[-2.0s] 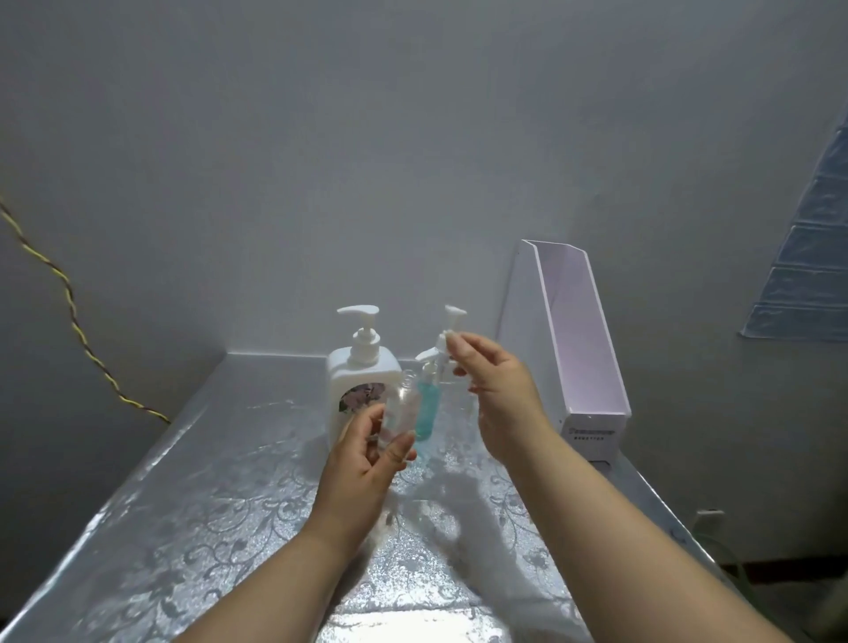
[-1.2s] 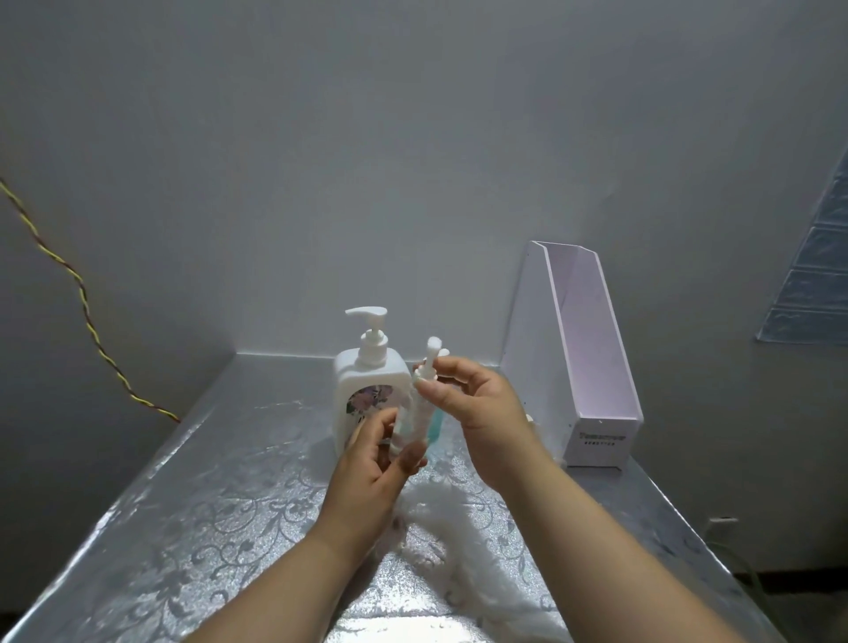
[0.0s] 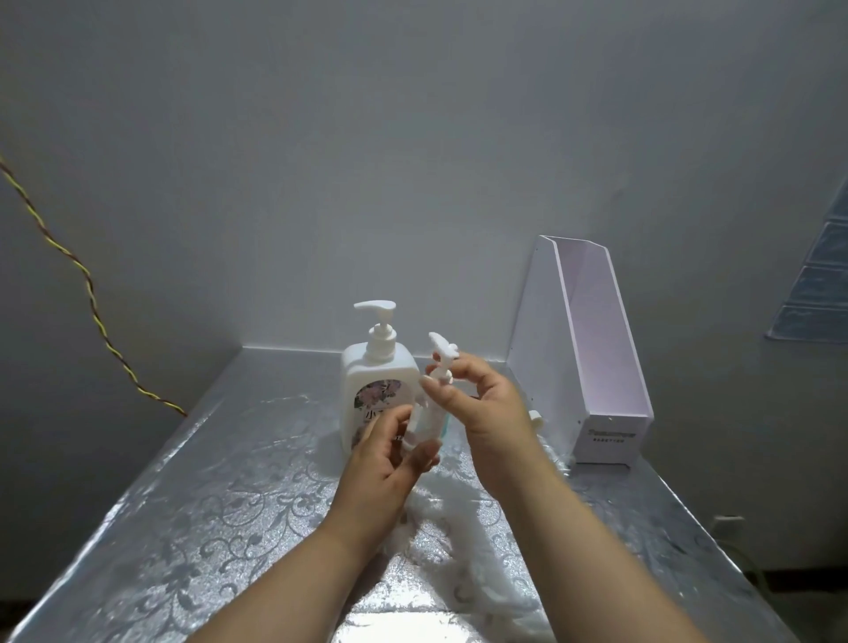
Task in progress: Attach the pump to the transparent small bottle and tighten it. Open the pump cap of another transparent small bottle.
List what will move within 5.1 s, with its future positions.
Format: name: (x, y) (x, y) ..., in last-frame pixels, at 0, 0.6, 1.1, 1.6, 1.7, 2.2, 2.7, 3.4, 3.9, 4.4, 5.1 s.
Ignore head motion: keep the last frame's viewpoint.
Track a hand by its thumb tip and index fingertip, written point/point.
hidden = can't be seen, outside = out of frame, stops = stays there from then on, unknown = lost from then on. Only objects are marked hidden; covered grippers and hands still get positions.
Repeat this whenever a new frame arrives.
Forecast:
small white pump head: (443, 361) (448, 365) (445, 365) (455, 368) (451, 366) (454, 362) (484, 364) stops
small clear pump bottle: (428, 419) (431, 419) (431, 421) (436, 423) (434, 422) (439, 427) (470, 413) stops
small clear screw-top bottle: hidden hidden hidden hidden hidden hidden hidden hidden (474, 427) (429, 442) (425, 442)
left hand: (440, 438)/(431, 410) (442, 438)/(432, 408) (445, 439)/(435, 414) (445, 444)/(441, 416) (447, 438)/(438, 418) (448, 447)/(440, 405) (429, 431)/(433, 402) (431, 435)/(440, 418) (466, 469)/(445, 423) (457, 459)/(442, 421) (452, 462)/(439, 417)
right hand: (415, 386)/(429, 374) (418, 388)/(429, 351) (422, 397)/(425, 378) (417, 401)/(426, 372) (426, 394)/(425, 378) (425, 378)/(449, 375) (456, 370)/(473, 371) (505, 419)/(515, 403) (486, 382)/(496, 390) (438, 412)/(442, 419) (450, 422)/(441, 407)

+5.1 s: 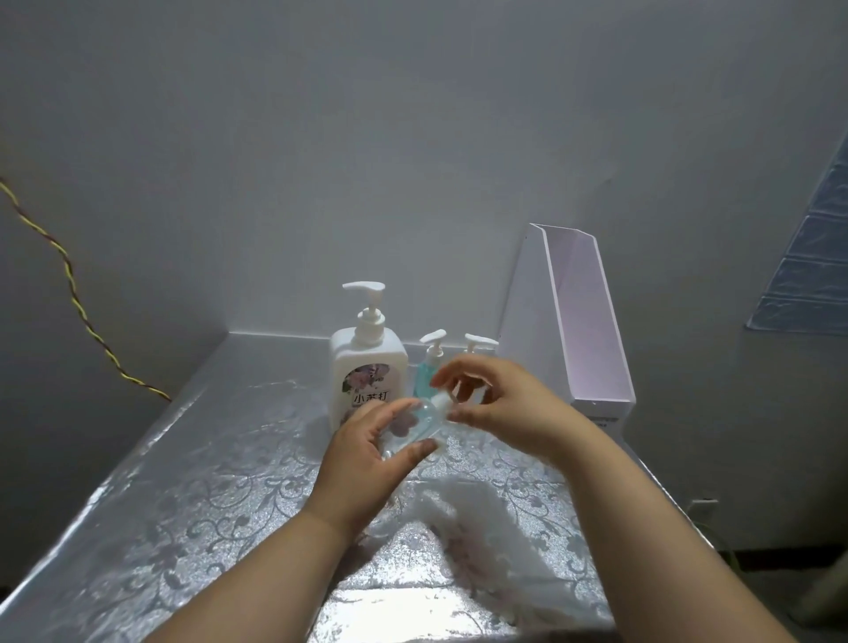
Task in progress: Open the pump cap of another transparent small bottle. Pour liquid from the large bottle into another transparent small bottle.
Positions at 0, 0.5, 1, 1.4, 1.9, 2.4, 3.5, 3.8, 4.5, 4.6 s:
small clear screw-top bottle: (412, 424) (409, 424) (405, 410) (391, 394) (305, 314) (319, 316) (315, 321) stops
white screw cap: (444, 403) (443, 401) (455, 413) (453, 400) (437, 465) stops
left hand: (439, 444)/(427, 400) (440, 446)/(426, 400) (427, 429)/(411, 389) (418, 417)/(396, 372) (330, 329)/(303, 297) (332, 337)/(310, 299) (330, 343)/(303, 308) stops
right hand: (437, 405)/(429, 390) (433, 407)/(430, 391) (455, 418)/(444, 404) (451, 409)/(428, 391) (408, 270)/(394, 266) (375, 273)/(367, 276) (377, 291)/(374, 291) (385, 311)/(377, 303) (371, 311)/(370, 305) (371, 300)/(369, 295)

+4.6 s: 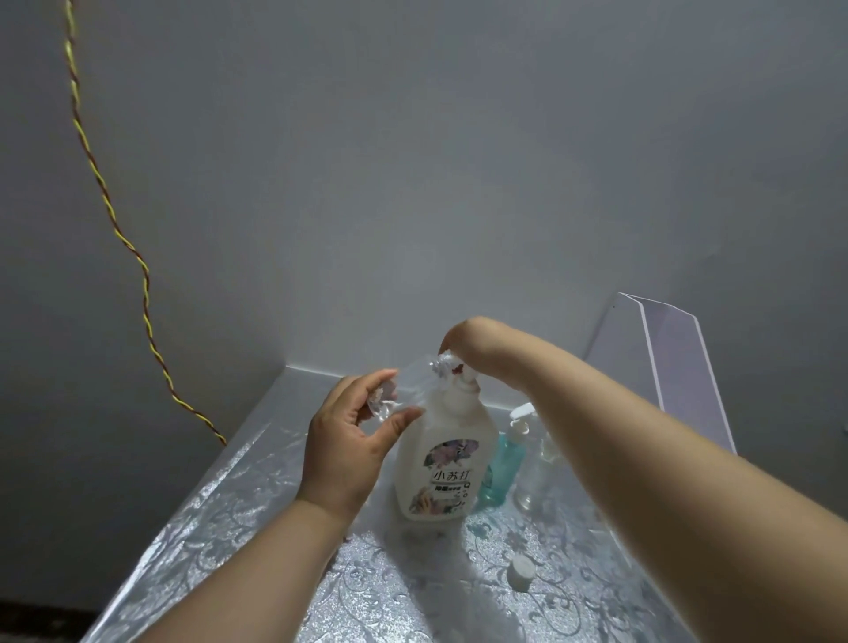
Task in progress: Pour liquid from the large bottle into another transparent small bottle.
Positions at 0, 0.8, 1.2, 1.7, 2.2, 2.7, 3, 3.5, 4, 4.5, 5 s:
right hand: (455, 360)/(449, 352) (456, 347)/(450, 349) (456, 347)/(450, 347) (444, 365)/(443, 359) (455, 373)/(449, 363) (454, 369)/(446, 359) (454, 354)/(446, 353) (454, 324)/(448, 336) (455, 359)/(450, 356) (449, 370)/(449, 361) (449, 360)/(447, 353)

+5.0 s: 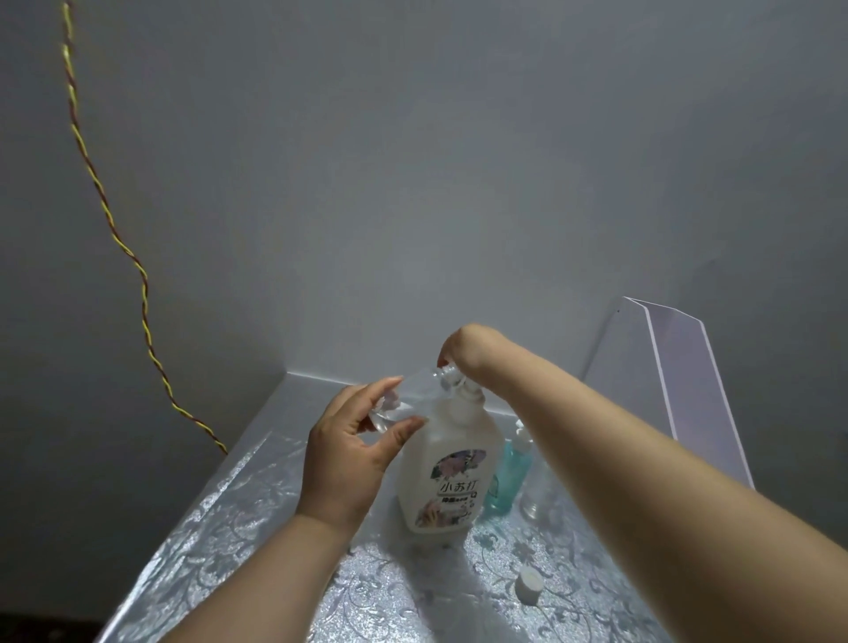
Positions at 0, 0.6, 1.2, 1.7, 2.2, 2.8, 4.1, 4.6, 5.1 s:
right hand: (453, 367)/(450, 359) (454, 353)/(443, 356) (452, 373)/(446, 369) (451, 344)/(445, 352) (447, 343)/(444, 354) (457, 351)/(456, 357) (461, 381)/(457, 370) (460, 370)/(455, 366) (458, 358)/(454, 356)

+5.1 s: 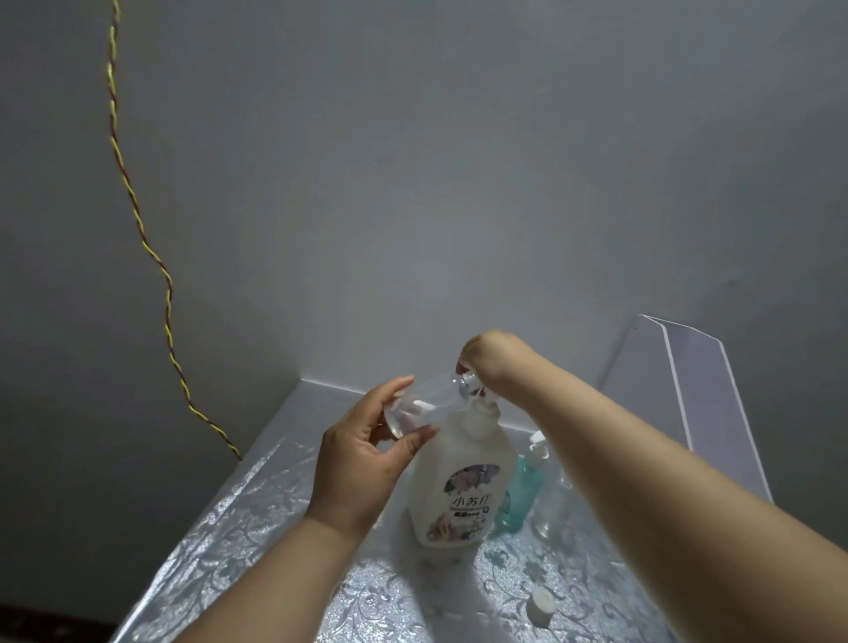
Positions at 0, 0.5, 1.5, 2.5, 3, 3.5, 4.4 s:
right hand: (473, 371)/(468, 369) (469, 385)/(470, 377) (476, 373)/(477, 371) (474, 400)/(471, 390) (467, 393)/(471, 379) (470, 368)/(466, 369) (471, 359)/(468, 359)

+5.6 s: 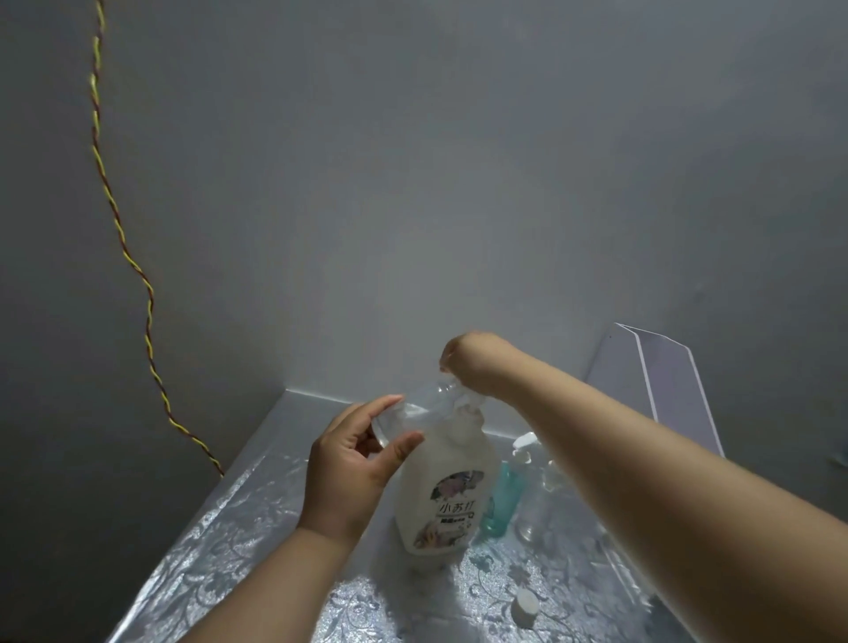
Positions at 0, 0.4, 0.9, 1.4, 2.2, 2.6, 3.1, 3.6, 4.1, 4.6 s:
right hand: (456, 370)/(452, 371) (457, 386)/(450, 382) (459, 401)/(456, 392) (451, 408)/(457, 395) (457, 382)/(458, 380) (457, 400)/(454, 387) (454, 382)/(453, 380) (455, 376)/(449, 374) (461, 370)/(454, 372) (456, 365)/(452, 362)

